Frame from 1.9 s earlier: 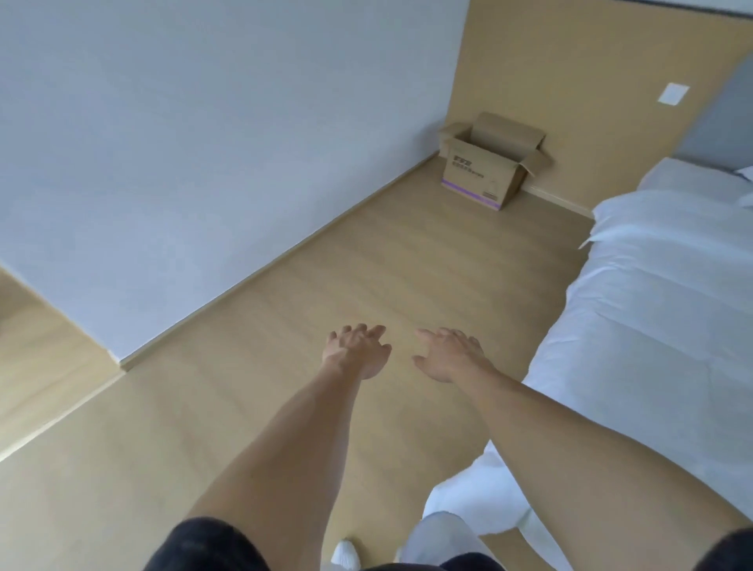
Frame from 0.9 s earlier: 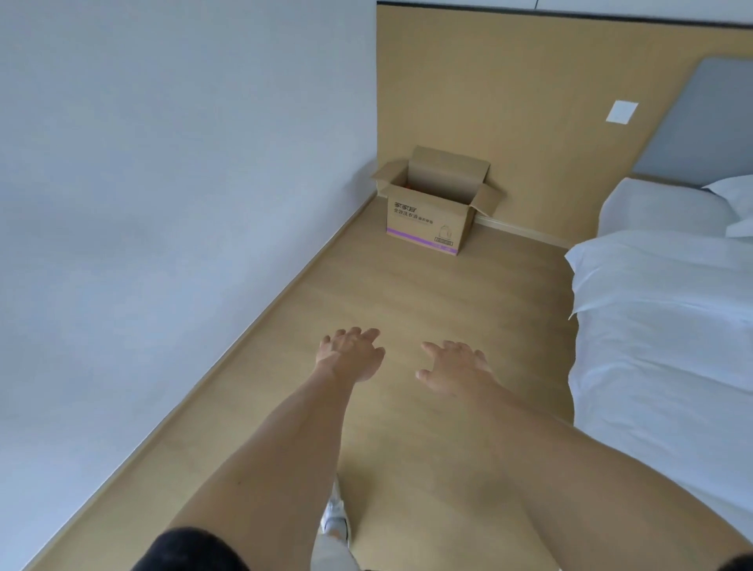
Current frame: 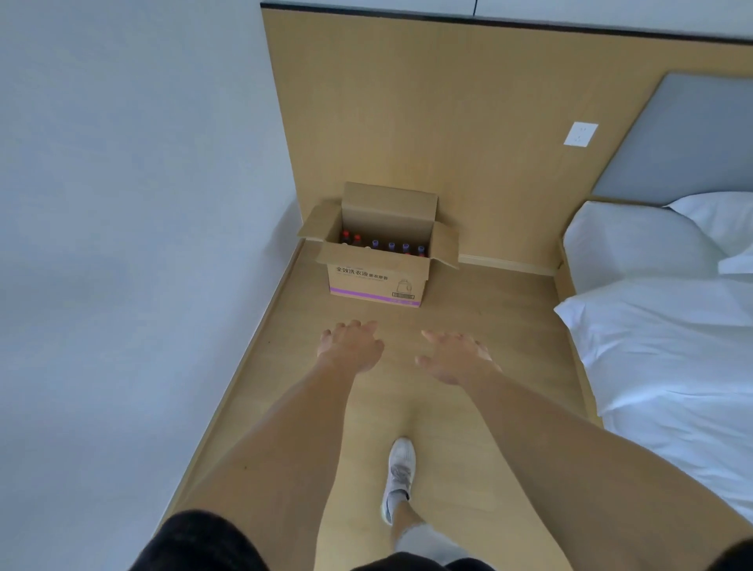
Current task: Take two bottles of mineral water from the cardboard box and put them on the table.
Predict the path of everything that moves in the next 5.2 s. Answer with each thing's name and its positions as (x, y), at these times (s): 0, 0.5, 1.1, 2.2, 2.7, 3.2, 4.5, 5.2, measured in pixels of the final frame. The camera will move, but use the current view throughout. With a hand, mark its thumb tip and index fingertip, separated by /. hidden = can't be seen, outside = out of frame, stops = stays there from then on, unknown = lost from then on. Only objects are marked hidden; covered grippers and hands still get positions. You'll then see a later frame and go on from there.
white-capped water bottle with red and white label: hidden hidden hidden hidden (364, 266) (364, 273) (385, 174) (404, 139)
white-capped water bottle with red and white label: hidden hidden hidden (377, 267) (377, 267) (376, 273) (400, 172) (418, 151)
left hand: (377, 339)/(372, 326) (359, 226)/(356, 222) (384, 191)/(383, 192) (368, 224)/(368, 225) (358, 266)/(365, 263) (360, 273)/(367, 270) (392, 171)/(391, 173) (412, 133)/(412, 133)
right hand: (417, 357)/(426, 330) (392, 237)/(397, 229) (405, 195)/(414, 192) (384, 228)/(386, 228) (380, 269)/(378, 264) (376, 275)/(374, 272) (397, 167)/(394, 173) (414, 143)/(423, 151)

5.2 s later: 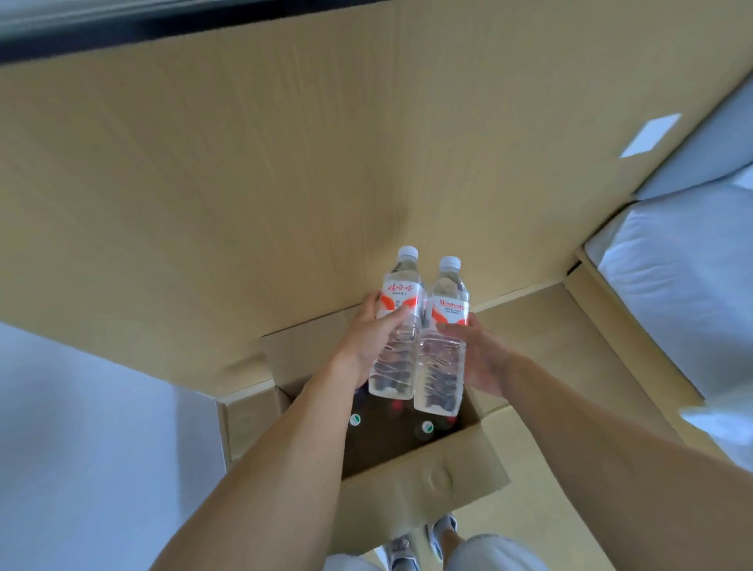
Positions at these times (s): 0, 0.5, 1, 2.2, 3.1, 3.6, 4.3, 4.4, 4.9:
white-capped water bottle with red and white label: (398, 326) (530, 363) outside hidden hidden hidden hidden hidden hidden
white-capped water bottle with red and white label: (442, 340) (585, 384) outside hidden hidden hidden hidden hidden hidden
left hand: (414, 309)/(403, 297) (561, 370)/(536, 330) outside unknown
right hand: (428, 331)/(434, 313) (574, 365)/(559, 353) outside unknown

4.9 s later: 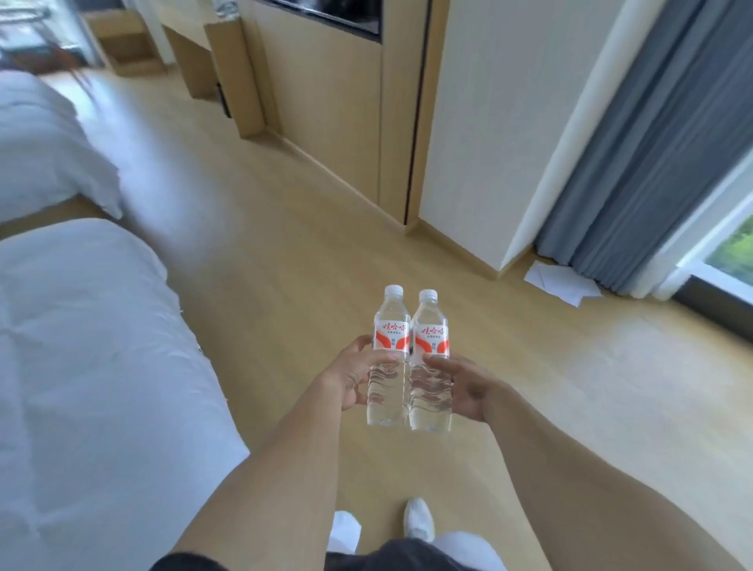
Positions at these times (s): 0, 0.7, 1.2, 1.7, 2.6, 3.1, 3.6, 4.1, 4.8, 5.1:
white-capped water bottle with red and white label: (388, 359) (333, 253) (265, 185) (229, 151) (193, 102) (171, 78) (161, 62) (151, 53) (134, 36) (134, 32)
white-capped water bottle with red and white label: (429, 364) (363, 249) (292, 181) (251, 149) (209, 96) (188, 77) (176, 62) (165, 51) (145, 33) (145, 29)
left hand: (405, 360)/(390, 344) (343, 247)/(332, 247) (271, 179)/(264, 179) (231, 145)/(227, 149) (195, 97)/(193, 100) (173, 73)/(172, 76) (162, 57)/(160, 60) (152, 48)/(150, 53) (134, 31)/(135, 37) (135, 27)/(135, 32)
right hand: (420, 365)/(415, 362) (356, 245)/(353, 258) (283, 175)/(286, 188) (245, 145)/(246, 151) (203, 91)/(207, 99) (181, 71)/(187, 81) (170, 57)/(175, 65) (158, 46)/(164, 54) (139, 28)/(146, 37) (139, 23)/(145, 33)

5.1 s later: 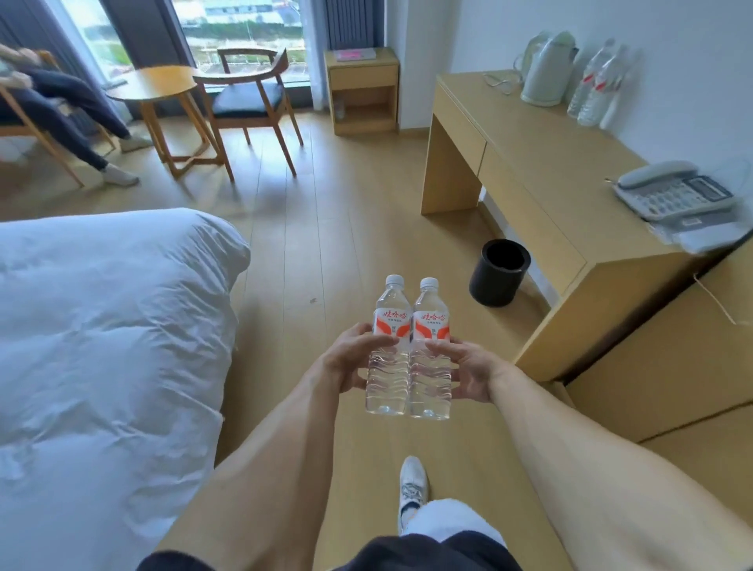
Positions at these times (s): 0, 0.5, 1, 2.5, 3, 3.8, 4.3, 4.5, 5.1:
white-capped water bottle with red and white label: (389, 347) (415, 242) (438, 148) (579, 86) (587, 92) (597, 75) (615, 77) (614, 73) (614, 62)
white-capped water bottle with red and white label: (431, 351) (448, 238) (464, 150) (592, 87) (599, 91) (597, 68) (597, 68) (597, 71) (626, 67)
left hand: (399, 342)/(391, 332) (421, 239)/(414, 237) (445, 145)/(443, 150) (566, 98)/(587, 85) (575, 102)/(599, 89) (599, 86)/(624, 55) (618, 76)/(648, 55) (615, 73)/(652, 48) (602, 69)/(640, 45)
right hand: (422, 347)/(422, 343) (441, 233)/(438, 239) (458, 147)/(461, 157) (577, 107)/(603, 101) (584, 112)/(610, 106) (600, 87)/(625, 66) (600, 92)/(628, 64) (600, 95)/(629, 65) (632, 90)/(656, 61)

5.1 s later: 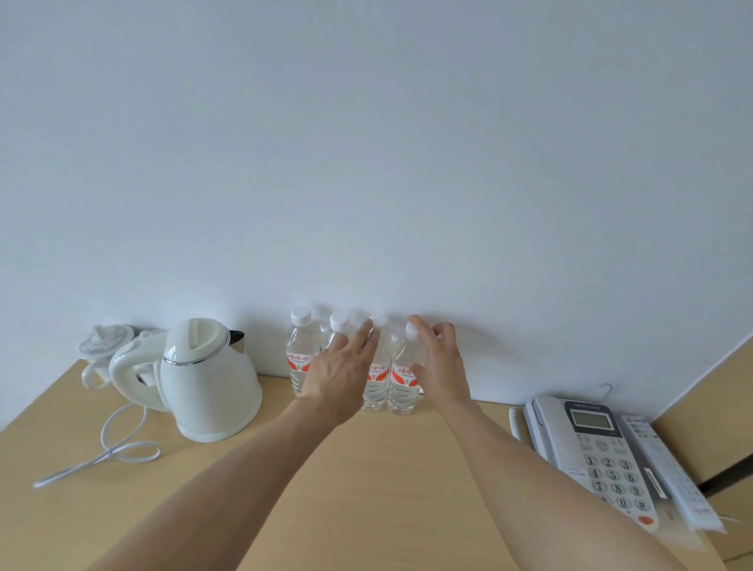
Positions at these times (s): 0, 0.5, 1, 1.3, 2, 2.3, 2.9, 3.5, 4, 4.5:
left hand: (349, 371)/(376, 320) (379, 343)/(382, 310) (372, 339)/(374, 322) (373, 341)/(377, 320) (490, 326)/(484, 310) (591, 418)/(585, 395) outside unknown
right hand: (418, 372)/(408, 325) (414, 358)/(424, 335) (420, 361)/(426, 343) (422, 361)/(427, 342) (510, 381)/(522, 378) (655, 488)/(677, 481) unknown

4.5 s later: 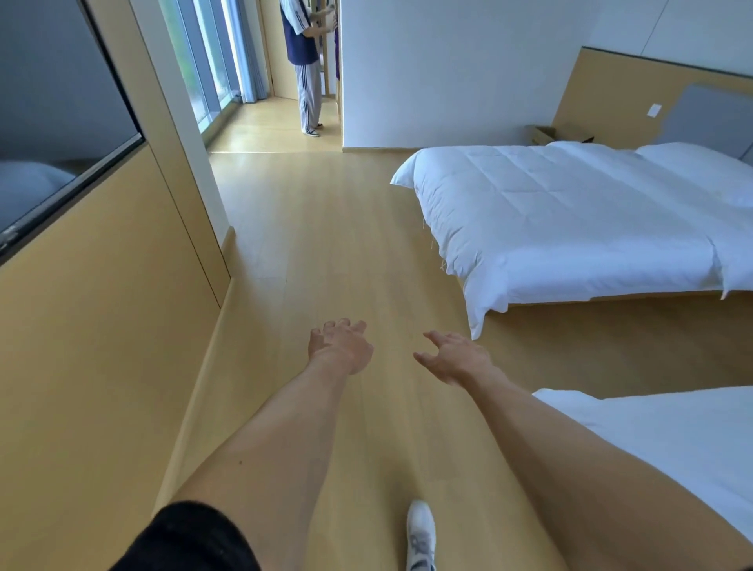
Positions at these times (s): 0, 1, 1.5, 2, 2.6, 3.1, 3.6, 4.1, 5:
left hand: (363, 341)/(360, 325) (358, 202)/(353, 198) (338, 165)/(336, 163) (336, 142)/(334, 142) (343, 124)/(342, 124) (340, 105)/(340, 106) (340, 101)/(340, 102) (354, 92)/(354, 93) (395, 84)/(399, 85)
right hand: (415, 350)/(427, 332) (387, 207)/(394, 203) (361, 167)/(369, 165) (356, 148)/(362, 148) (356, 127)/(361, 129) (350, 109)/(358, 109) (350, 103)/(357, 104) (361, 96)/(368, 98) (397, 86)/(406, 89)

